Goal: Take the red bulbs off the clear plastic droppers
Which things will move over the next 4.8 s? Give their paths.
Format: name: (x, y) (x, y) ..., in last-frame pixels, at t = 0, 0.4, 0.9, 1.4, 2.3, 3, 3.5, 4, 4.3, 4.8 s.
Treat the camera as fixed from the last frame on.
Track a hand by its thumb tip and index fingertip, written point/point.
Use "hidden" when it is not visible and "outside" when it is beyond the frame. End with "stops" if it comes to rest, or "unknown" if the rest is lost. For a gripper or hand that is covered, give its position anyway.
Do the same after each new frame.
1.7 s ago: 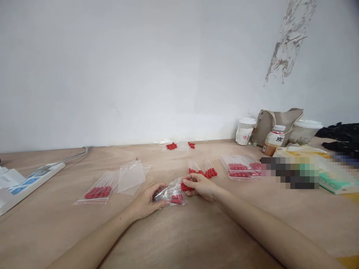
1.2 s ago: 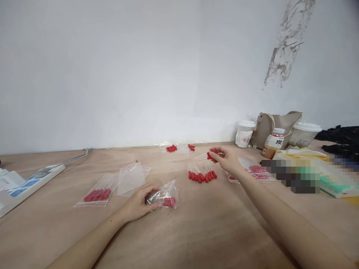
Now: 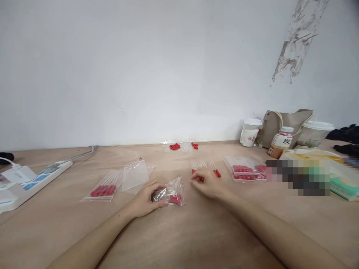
clear zip bag: (169, 194) (169, 192) (169, 190) (168, 194) (167, 190) (151, 188) (132, 178) stops
clear zip bag: (104, 186) (104, 186) (104, 186) (104, 186) (104, 186) (104, 186) (125, 185) (146, 183) (159, 182) (171, 188)
bunch of red-bulb droppers: (174, 200) (174, 200) (176, 192) (178, 193) (219, 169) (217, 174) stops
left hand: (168, 202)/(168, 188) (167, 197)/(170, 184) (167, 196)/(169, 183) (166, 203)/(172, 184) (165, 191)/(170, 182) (148, 179)/(147, 177) unknown
right hand: (193, 180)/(192, 181) (180, 204)/(174, 194) (177, 199)/(176, 195) (179, 195)/(178, 192) (223, 169)/(217, 165) (216, 178)/(212, 170) (216, 179)/(213, 172) (215, 180)/(212, 174) (212, 186)/(207, 183) (192, 201)/(192, 195)

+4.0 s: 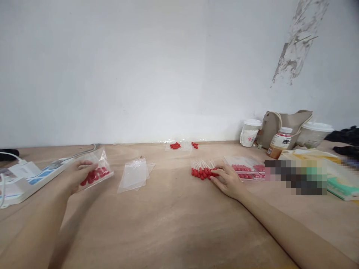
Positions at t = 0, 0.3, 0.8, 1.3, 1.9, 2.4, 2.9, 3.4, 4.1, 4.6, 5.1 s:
clear zip bag: (146, 180) (159, 179) (170, 184) (170, 181) (169, 182) (169, 181) (169, 185) (174, 201) stops
right hand: (214, 178)/(211, 172) (210, 184)/(206, 181) (191, 197)/(191, 192) (182, 190)/(182, 191) (181, 190)/(178, 191) (176, 192)/(174, 196) (178, 198)/(175, 202) (189, 189)/(188, 191) (186, 191)/(180, 192) (181, 201)/(180, 194) (187, 198)/(184, 193)

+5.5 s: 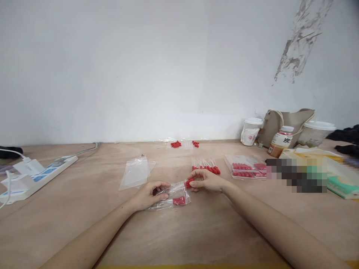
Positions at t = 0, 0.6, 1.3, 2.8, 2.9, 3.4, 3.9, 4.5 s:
clear zip bag: (172, 196) (171, 196) (172, 196) (175, 196) (175, 196) (176, 194) (176, 193) (179, 191)
bunch of red-bulb droppers: (189, 183) (202, 153) (188, 172) stops
bunch of red-bulb droppers: (179, 201) (179, 201) (179, 201) (181, 203) (181, 202) (184, 196) (190, 191) (199, 180)
left hand: (168, 196)/(170, 187) (168, 197)/(170, 187) (169, 197)/(170, 187) (173, 205)/(181, 192) (173, 202)/(180, 191) stops
right hand: (190, 184)/(190, 180) (201, 155)/(202, 153) (187, 176)/(187, 175) (189, 202)/(183, 204) (189, 207)/(183, 206) (189, 200)/(186, 196) (191, 193)/(190, 189) (197, 183)/(198, 179)

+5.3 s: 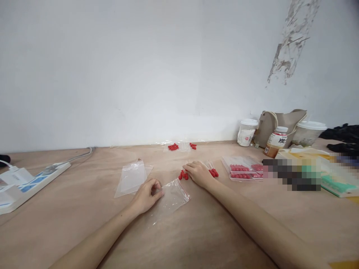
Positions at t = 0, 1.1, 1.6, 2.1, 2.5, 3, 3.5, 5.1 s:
clear zip bag: (168, 202) (130, 176) (129, 180) stops
clear zip bag: (238, 166) (238, 166) (240, 163) (184, 196) (175, 200) (179, 204) (176, 206) (174, 204)
left hand: (162, 191)/(159, 190) (148, 185)/(149, 174) (147, 185)/(148, 174) (163, 195)/(167, 179) (169, 211)/(177, 192) (180, 193)/(188, 192) (182, 194)/(183, 198) (166, 212)/(171, 193)
right hand: (187, 170)/(182, 169) (240, 177)/(234, 167) (245, 163)/(245, 163) (194, 175)/(198, 182) (188, 200)/(186, 193) (183, 200)/(192, 188) (185, 199)/(187, 194) (181, 199)/(178, 200)

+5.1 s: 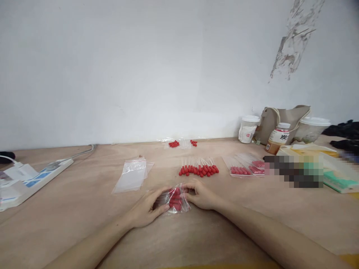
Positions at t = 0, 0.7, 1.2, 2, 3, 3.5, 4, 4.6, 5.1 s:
clear zip bag: (174, 200) (171, 201) (168, 198) (166, 201) (166, 201) (171, 201) (172, 202) (172, 202) (168, 202)
bunch of red-bulb droppers: (176, 194) (180, 194) (203, 179) (171, 170) (178, 171) stops
pair of red-bulb droppers: (175, 205) (175, 205) (175, 205) (175, 205) (175, 205) (174, 201) (186, 198) (194, 197) (200, 191)
left hand: (167, 207)/(171, 189) (168, 205)/(175, 190) (163, 204)/(171, 191) (177, 165)/(174, 169) (167, 186)/(172, 180) (170, 207)/(176, 187) (169, 208)/(176, 187) (168, 207)/(175, 189) (165, 202)/(167, 184)
right hand: (182, 195)/(178, 195) (183, 191)/(179, 194) (207, 176)/(203, 176) (171, 171)/(172, 168) (186, 194)/(183, 191) (176, 207)/(172, 199) (187, 203)/(181, 196) (198, 202)/(193, 194) (204, 197)/(200, 187)

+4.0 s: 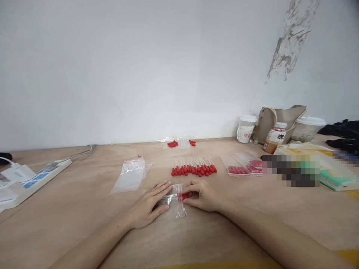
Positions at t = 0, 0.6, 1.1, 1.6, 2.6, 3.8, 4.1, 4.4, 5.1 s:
clear zip bag: (171, 202) (170, 202) (167, 202) (160, 210) (130, 180) (128, 184) stops
clear zip bag of red-bulb droppers: (252, 162) (252, 162) (252, 162) (252, 162) (252, 162) hidden (242, 158) (233, 173) (193, 213)
pair of red-bulb droppers: (183, 197) (191, 196) (197, 190) (200, 183) (196, 168) hidden hidden hidden hidden
left hand: (168, 207)/(175, 187) (166, 206)/(174, 189) (164, 201)/(166, 184) (157, 198)/(154, 197) (128, 176)/(127, 172) (136, 175)/(137, 173) (141, 178)/(144, 175) (151, 184)/(154, 181) (183, 200)/(179, 186)
right hand: (186, 202)/(180, 196) (196, 202)/(192, 193) (203, 196)/(198, 187) (203, 189)/(201, 180) (196, 165)/(188, 164) unknown

